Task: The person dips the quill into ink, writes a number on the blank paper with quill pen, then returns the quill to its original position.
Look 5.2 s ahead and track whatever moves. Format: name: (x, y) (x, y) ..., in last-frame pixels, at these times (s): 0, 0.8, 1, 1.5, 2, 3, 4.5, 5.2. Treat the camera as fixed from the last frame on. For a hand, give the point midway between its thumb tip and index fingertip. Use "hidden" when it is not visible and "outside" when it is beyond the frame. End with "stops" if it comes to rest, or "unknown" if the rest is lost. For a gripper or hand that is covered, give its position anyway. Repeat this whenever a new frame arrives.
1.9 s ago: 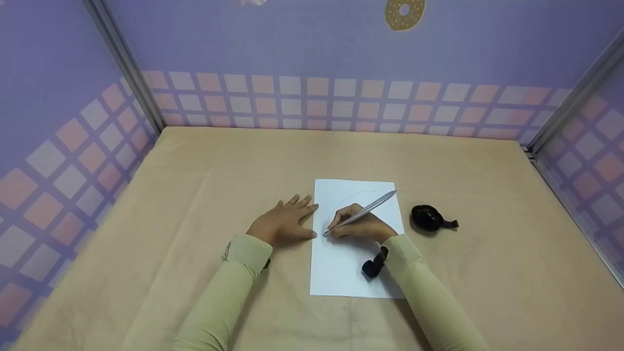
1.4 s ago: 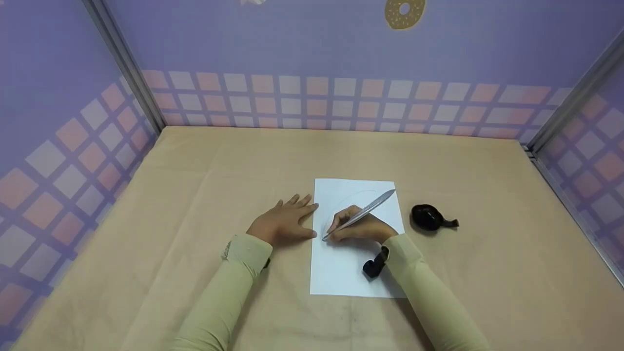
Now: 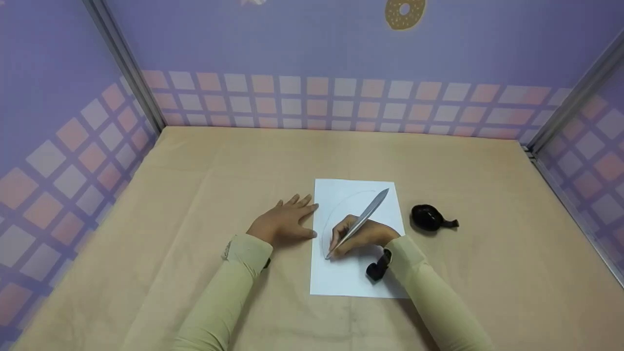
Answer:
silver feather quill pen: (360, 221) (361, 226) (362, 228) (364, 232) (369, 234) (378, 237) (400, 233) (404, 230)
right hand: (330, 250) (335, 260) (336, 261) (341, 266) (346, 268) (358, 272) (380, 267) (385, 266)

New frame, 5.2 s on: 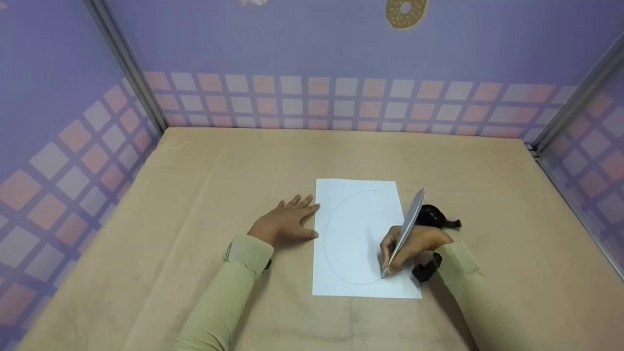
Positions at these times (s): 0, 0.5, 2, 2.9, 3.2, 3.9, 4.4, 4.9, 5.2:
silver feather quill pen: (406, 230) (408, 228) (414, 217) (414, 211) (415, 209) (415, 206) (413, 204) stops
right hand: (386, 266) (388, 264) (394, 252) (392, 243) (391, 240) (387, 235) (385, 233) (382, 229) (379, 228)

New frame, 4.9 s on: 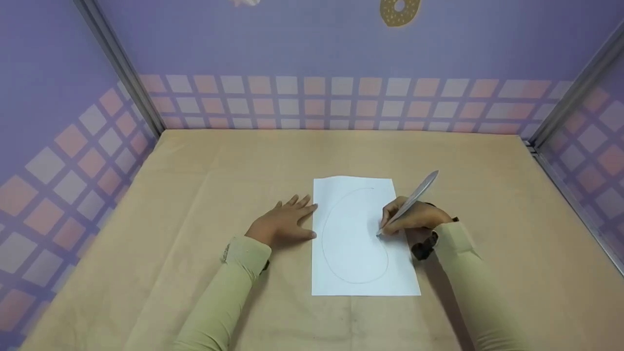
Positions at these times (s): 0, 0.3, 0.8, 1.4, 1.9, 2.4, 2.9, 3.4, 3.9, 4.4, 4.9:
silver feather quill pen: (409, 202) (408, 201) (406, 201) (403, 201) (402, 202) (401, 203) (398, 202) (395, 202) (394, 201) stops
right hand: (380, 228) (377, 227) (375, 225) (371, 224) (368, 222) (366, 221) (364, 221) (362, 220) (360, 219) stops

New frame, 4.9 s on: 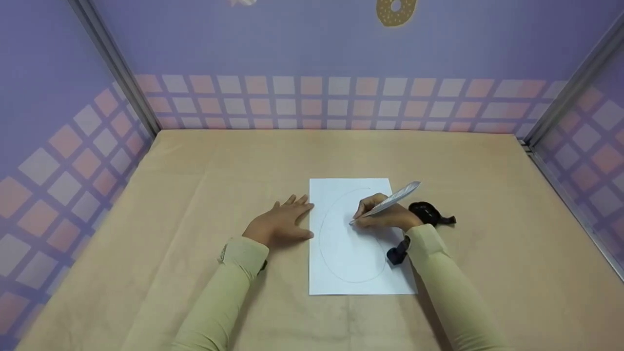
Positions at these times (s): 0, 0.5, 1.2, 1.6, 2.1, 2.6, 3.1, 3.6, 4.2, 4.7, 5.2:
silver feather quill pen: (386, 202) (384, 202) (378, 204) (374, 205) (370, 205) (366, 207) (362, 208) (359, 209) stops
right hand: (352, 219) (350, 219) (343, 221) (341, 221) (337, 222) (332, 224) (330, 225) (327, 227) stops

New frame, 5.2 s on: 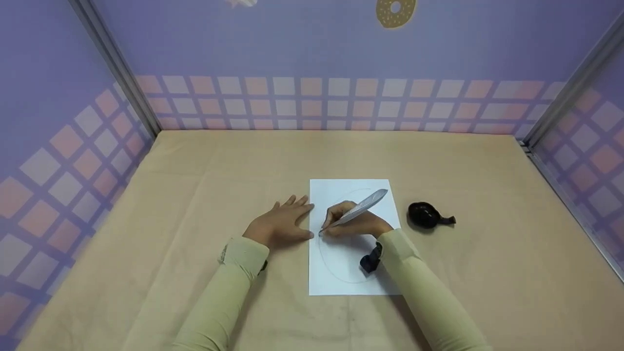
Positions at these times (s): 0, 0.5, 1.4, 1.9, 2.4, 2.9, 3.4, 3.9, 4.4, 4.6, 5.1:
silver feather quill pen: (355, 211) (363, 207) (400, 202) (423, 203) (452, 208) (466, 214) (472, 221) (472, 225) (468, 233) (466, 236) (457, 249)
right hand: (323, 229) (330, 221) (361, 207) (382, 200) (409, 200) (427, 204) (438, 211) (441, 214) (441, 214) (441, 217) (441, 220)

